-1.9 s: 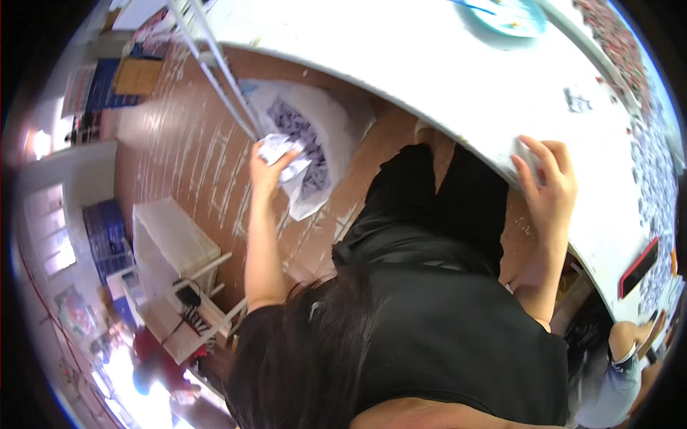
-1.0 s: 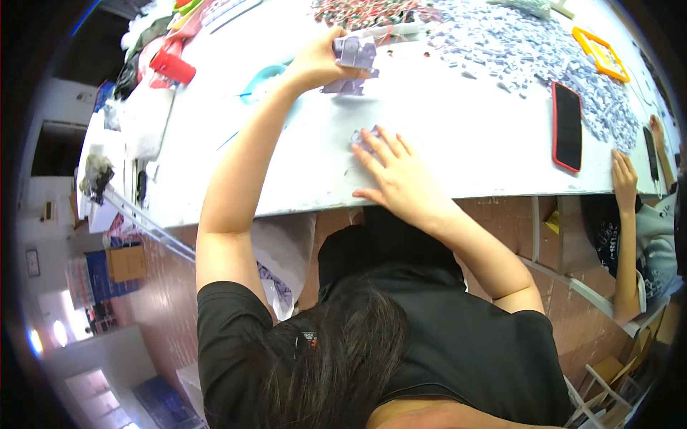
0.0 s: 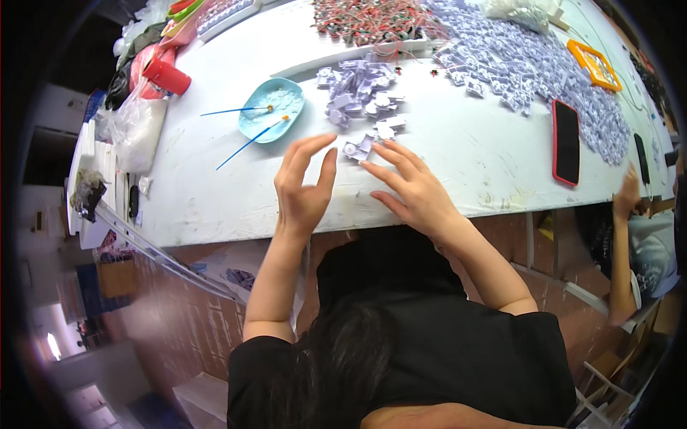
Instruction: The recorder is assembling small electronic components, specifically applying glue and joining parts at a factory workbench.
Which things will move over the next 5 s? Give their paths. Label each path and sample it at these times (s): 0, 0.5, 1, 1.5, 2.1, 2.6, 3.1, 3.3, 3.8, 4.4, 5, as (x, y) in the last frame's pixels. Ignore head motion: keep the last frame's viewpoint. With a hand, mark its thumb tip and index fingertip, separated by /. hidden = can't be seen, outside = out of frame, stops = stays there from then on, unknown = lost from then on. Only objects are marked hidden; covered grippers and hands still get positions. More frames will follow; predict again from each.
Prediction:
light blue glue dish with two brushes: (272, 109) (272, 109) (272, 109) (255, 115) (171, 153) stops
white foam tray of wired motors: (349, 28) (349, 28) (349, 28) (349, 28) (349, 28) (346, 23) (342, 27) (319, 33) (272, 74) (243, 131) (238, 145)
left hand: (335, 154)/(334, 136) (240, 116)/(239, 104) (249, 74)/(238, 54) (176, 173)/(161, 161) (191, 251)/(174, 240) (268, 55)/(262, 57) (270, 57)/(260, 54) (256, 71)/(244, 67) (258, 125)/(250, 112) (258, 181)/(257, 168) (356, 196)/(344, 163)
right hand: (375, 195)/(365, 164) (383, 181)/(374, 154) (377, 187)/(368, 158) (299, 105)/(306, 102) (212, 127)/(218, 127) (400, 65)/(412, 45) (427, 23)/(412, 41) (401, 10)/(392, 33) outside/(358, 24) (296, 25)/(315, 40) (387, 88)/(377, 63)

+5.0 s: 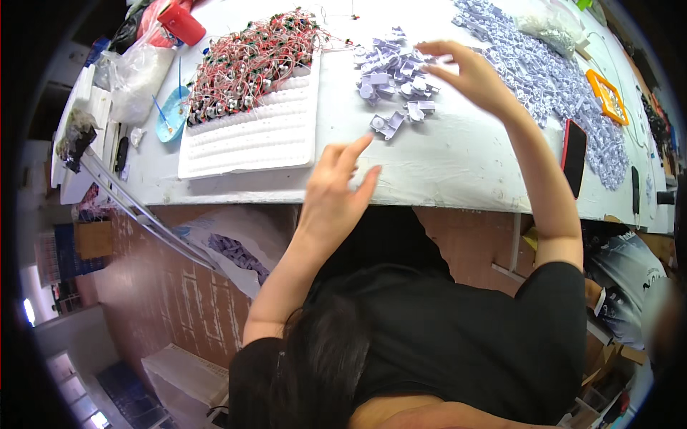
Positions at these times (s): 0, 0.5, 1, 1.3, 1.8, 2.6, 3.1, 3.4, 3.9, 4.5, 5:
handful of lavender plastic housings: (395, 71) (395, 55) (388, 54) stops
white foam tray of wired motors: (253, 101) (253, 101) (253, 101) (253, 105) (250, 120) (246, 130) (253, 131) (254, 133) (246, 136) (237, 132) (237, 132)
left hand: (376, 171)/(371, 136) (378, 77)/(371, 54) (233, 166)/(228, 171) (183, 166)/(181, 166) (193, 191)/(188, 185) (191, 202)/(184, 200) (219, 207)/(206, 205) (222, 209)/(212, 208) (203, 209)/(194, 203) (164, 214)/(171, 210) (134, 149)/(136, 148)
right hand: (423, 72)/(415, 47) (409, 111)/(400, 81) (416, 105)/(411, 80) (332, 153)/(327, 109) (315, 144)/(326, 117) (323, 179)/(318, 143) (334, 162)/(333, 125) (343, 150)/(342, 119) (313, 179)/(314, 140) (329, 182)/(321, 141) (411, 172)/(408, 145)

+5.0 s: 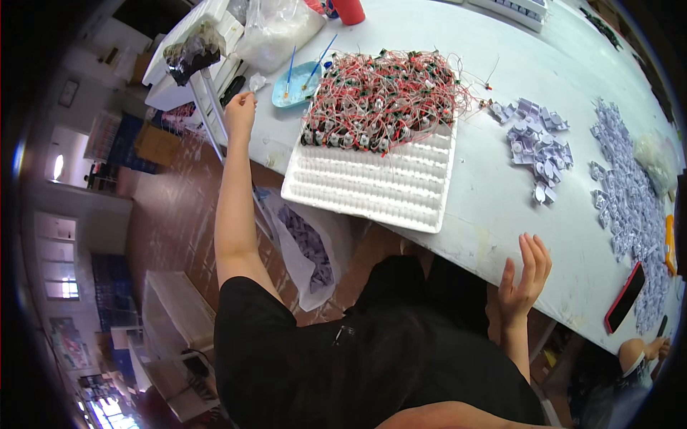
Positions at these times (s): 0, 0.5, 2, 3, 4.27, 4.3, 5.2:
light blue glue dish with two brushes: (296, 85) (296, 85) (295, 79) (352, 46) (438, 116) (440, 114) (479, 109)
left hand: (250, 94)/(252, 94) (241, 101)/(250, 110) (271, 76)/(286, 80) (297, 45)/(318, 46) (362, 94)/(387, 92) (357, 87)/(383, 84) (436, 86)/(447, 87)

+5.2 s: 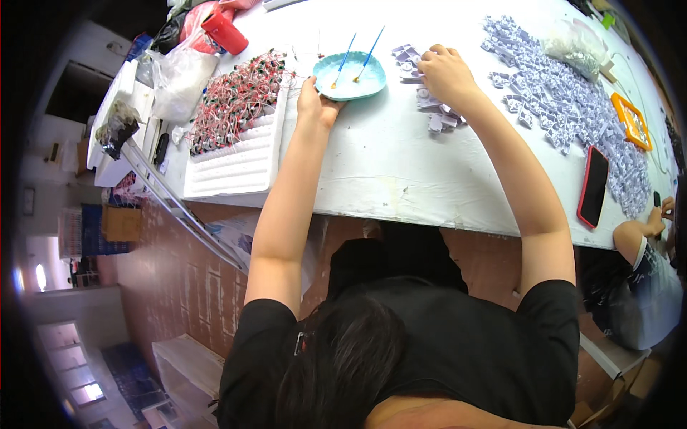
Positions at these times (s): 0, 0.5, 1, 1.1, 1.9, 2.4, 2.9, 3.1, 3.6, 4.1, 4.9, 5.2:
crumpled white tissue: (178, 134) (178, 134) (178, 134) (180, 134) (189, 134) (318, 146) (330, 200) (375, 214) hidden hidden hidden hidden
lavender plastic housing: hidden hidden hidden hidden hidden hidden hidden hidden hidden (528, 118) (492, 151) (489, 156)
left hand: (313, 75)/(327, 72) (240, 124)/(316, 100) (153, 178)/(198, 132) (150, 149)/(171, 131) (184, 136)/(183, 137) (291, 171)/(308, 148) (303, 206)/(323, 193) (358, 217)/(379, 206) (170, 133)/(158, 121) (420, 189)/(429, 170) (470, 189)/(481, 169) (482, 172)/(492, 157)
right hand: (426, 75)/(426, 72) (447, 212)/(440, 201) (446, 205)/(439, 195) (444, 207)/(439, 195) (443, 221)/(449, 199) (348, 237)/(358, 148) (477, 176)/(407, 143) (425, 192)/(340, 220) (448, 232)/(415, 208) (528, 116)/(528, 107) (518, 109)/(516, 98) (515, 107)/(508, 94)

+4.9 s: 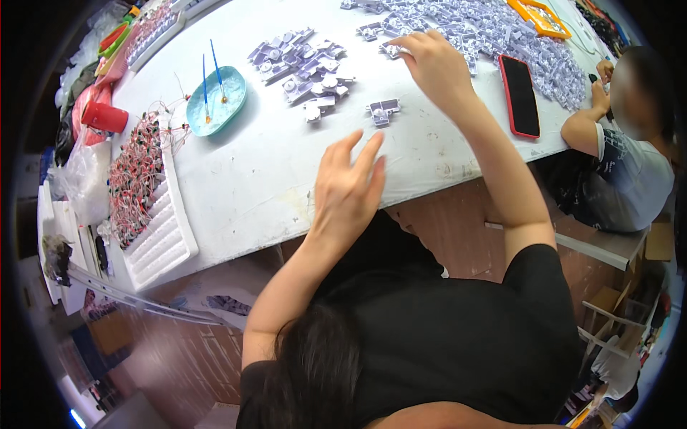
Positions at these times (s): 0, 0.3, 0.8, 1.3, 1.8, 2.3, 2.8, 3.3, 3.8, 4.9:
lavender plastic housing: (383, 112) (385, 117) (318, 159) (325, 146) stops
lavender plastic housing: (393, 50) (391, 51) (365, 168) (337, 184) (340, 178) stops
small motor with wires, circuit board and speaker: hidden hidden hidden hidden hidden hidden hidden hidden (146, 226) (136, 249)
left hand: (377, 162)/(379, 136) (386, 136)/(390, 116) (317, 172)/(314, 150) (273, 170)/(265, 148) (134, 239)/(132, 236) (140, 220)/(137, 220) (141, 220)/(137, 219) (147, 225)/(144, 226) (147, 218)/(142, 220) (124, 243)/(126, 241)
right hand: (401, 53)/(394, 42) (400, 52)/(387, 42) (372, 174)/(361, 163) (344, 187)/(335, 177) (351, 179)/(339, 168) stops

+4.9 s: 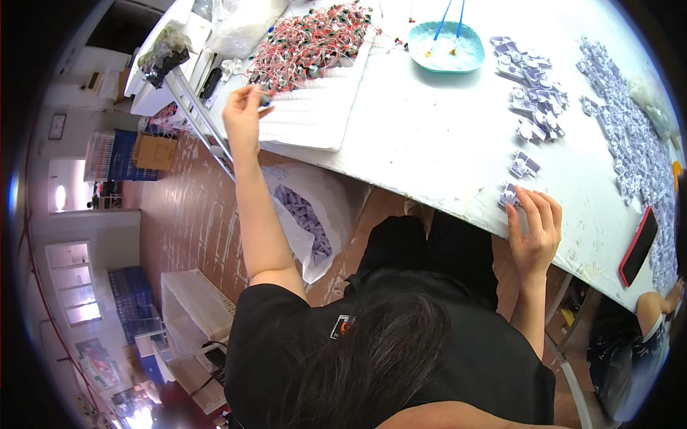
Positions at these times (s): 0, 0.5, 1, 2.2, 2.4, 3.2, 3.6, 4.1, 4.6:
small motor with wires, circuit board and speaker: (264, 101) (289, 92) (287, 89) (533, 170) (536, 163) (547, 162) (551, 167) (548, 168) (557, 177)
left hand: (257, 87)/(259, 87) (292, 88)/(287, 88) (291, 86)/(285, 89) (541, 167)/(544, 147) (543, 170)/(545, 155) (544, 150)/(545, 145) (546, 165)/(549, 146) (548, 163)/(555, 145) (543, 177)/(561, 173)
right hand: (515, 206)/(520, 188) (516, 205)/(521, 188) (515, 205)/(520, 188) (573, 186)/(574, 173) (579, 182)/(583, 170) (549, 176)/(559, 167) (550, 178)/(561, 174) (559, 179)/(568, 171) (556, 184)/(550, 184)

